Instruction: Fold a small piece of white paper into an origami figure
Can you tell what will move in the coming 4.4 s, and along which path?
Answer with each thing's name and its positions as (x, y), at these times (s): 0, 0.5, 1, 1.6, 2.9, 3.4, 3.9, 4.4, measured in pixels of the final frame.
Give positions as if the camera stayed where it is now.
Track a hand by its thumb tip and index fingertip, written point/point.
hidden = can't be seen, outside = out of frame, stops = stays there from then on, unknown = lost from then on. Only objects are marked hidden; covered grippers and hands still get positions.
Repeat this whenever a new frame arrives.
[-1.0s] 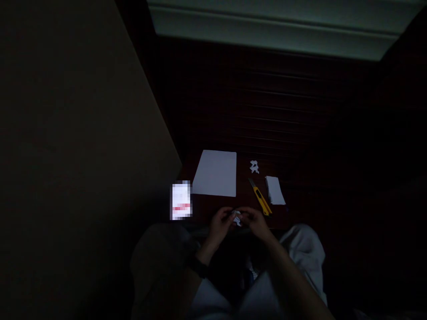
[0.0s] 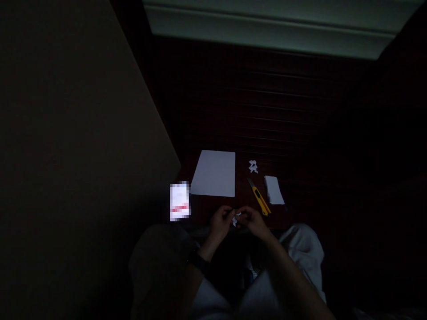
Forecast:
right hand: (238, 217)/(237, 214) (238, 217)/(238, 214) (239, 225)/(236, 220) (238, 221)/(238, 223) (239, 213)/(237, 211) stops

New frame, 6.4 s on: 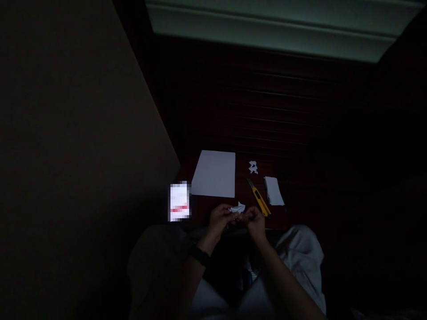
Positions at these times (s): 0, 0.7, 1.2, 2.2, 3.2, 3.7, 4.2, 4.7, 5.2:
small folded white paper figure: (238, 209) (237, 219) (237, 225) (238, 219) (236, 213) (234, 209) (234, 211) stops
left hand: (238, 213)/(233, 209) (237, 226)/(236, 208) (235, 220)/(235, 209) (237, 214)/(239, 210) (236, 210)/(235, 208) (234, 209)/(233, 206) (233, 208)/(234, 210) (236, 212)/(237, 216) (236, 212)/(237, 213)
right hand: (242, 215)/(247, 215) (241, 217)/(236, 212) (241, 221)/(240, 221) (244, 213)/(243, 212) (242, 210)/(242, 207) (242, 214)/(237, 205) (242, 216)/(237, 209) stops

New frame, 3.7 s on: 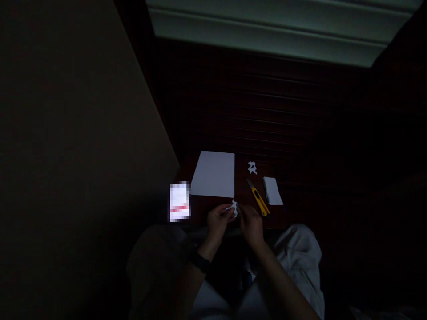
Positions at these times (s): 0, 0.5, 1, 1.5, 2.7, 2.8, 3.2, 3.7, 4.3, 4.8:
small folded white paper figure: (234, 209) (233, 211) (235, 213) (236, 212) (239, 213) stops
left hand: (234, 209)/(232, 206) (232, 208)/(234, 210) (235, 211)/(236, 216) (236, 212)/(237, 213) (241, 214)/(241, 215) (242, 214)/(241, 216) (241, 215)/(240, 217) (240, 215)/(240, 217) (242, 219)/(242, 217) (244, 218)/(243, 217)
right hand: (241, 213)/(237, 205) (241, 216)/(236, 209) (241, 217)/(236, 209) (244, 211)/(239, 209) (243, 209)/(238, 210) (244, 210)/(239, 213) (244, 211)/(241, 218) (244, 211)/(241, 217) stops

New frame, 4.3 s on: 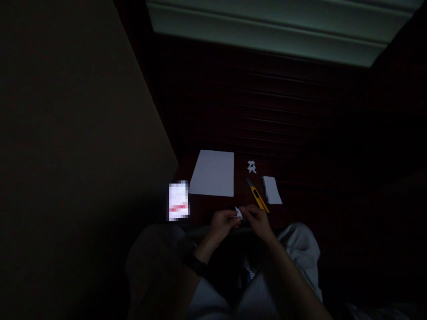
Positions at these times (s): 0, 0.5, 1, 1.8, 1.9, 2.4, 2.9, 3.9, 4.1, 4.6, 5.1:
small folded white paper figure: (239, 213) (240, 213) (241, 215) (235, 212) (235, 209) (236, 211) (235, 209) (230, 203) (231, 207) (233, 210) (234, 211)
left hand: (242, 218)/(241, 216) (243, 218)/(242, 216) (243, 218)/(242, 216) (235, 214)/(234, 211) (233, 213)/(233, 210) (236, 214)/(237, 213) (236, 211)/(234, 213) (230, 206)/(228, 201) (229, 208)/(228, 200) (233, 214)/(230, 206) (233, 214)/(232, 211)
right hand: (244, 210)/(240, 214) (244, 209)/(240, 213) (244, 212)/(242, 211) (241, 212)/(240, 205) (240, 212)/(240, 205) (239, 215)/(239, 208) (239, 213)/(239, 205) (235, 203)/(234, 200) (237, 202)/(237, 198) (235, 206)/(236, 198) (234, 208)/(235, 201)

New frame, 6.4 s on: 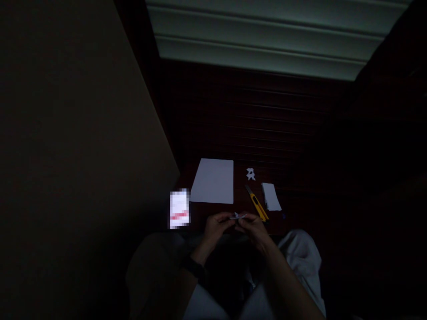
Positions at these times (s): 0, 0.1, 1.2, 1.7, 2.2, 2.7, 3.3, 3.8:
left hand: (234, 221)/(234, 215) (234, 222)/(232, 209) (236, 218)/(237, 220) (235, 219)/(238, 220) (235, 221)/(239, 221) (242, 232)/(240, 225) (238, 231)/(236, 226) (236, 227)/(235, 220)

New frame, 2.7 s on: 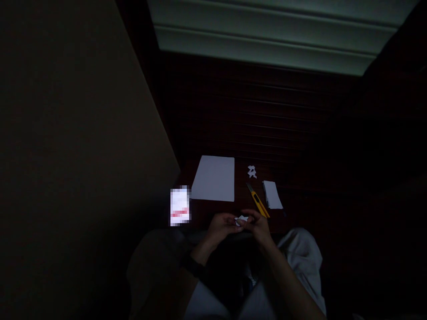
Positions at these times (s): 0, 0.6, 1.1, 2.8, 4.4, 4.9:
small folded white paper figure: (241, 220) (239, 222) (237, 220) (230, 194) (234, 181) (232, 179)
left hand: (243, 229)/(241, 222) (239, 229)/(236, 224) (237, 225)/(236, 218) (236, 198)/(238, 190) (228, 184)/(231, 184) (230, 177)/(230, 180)

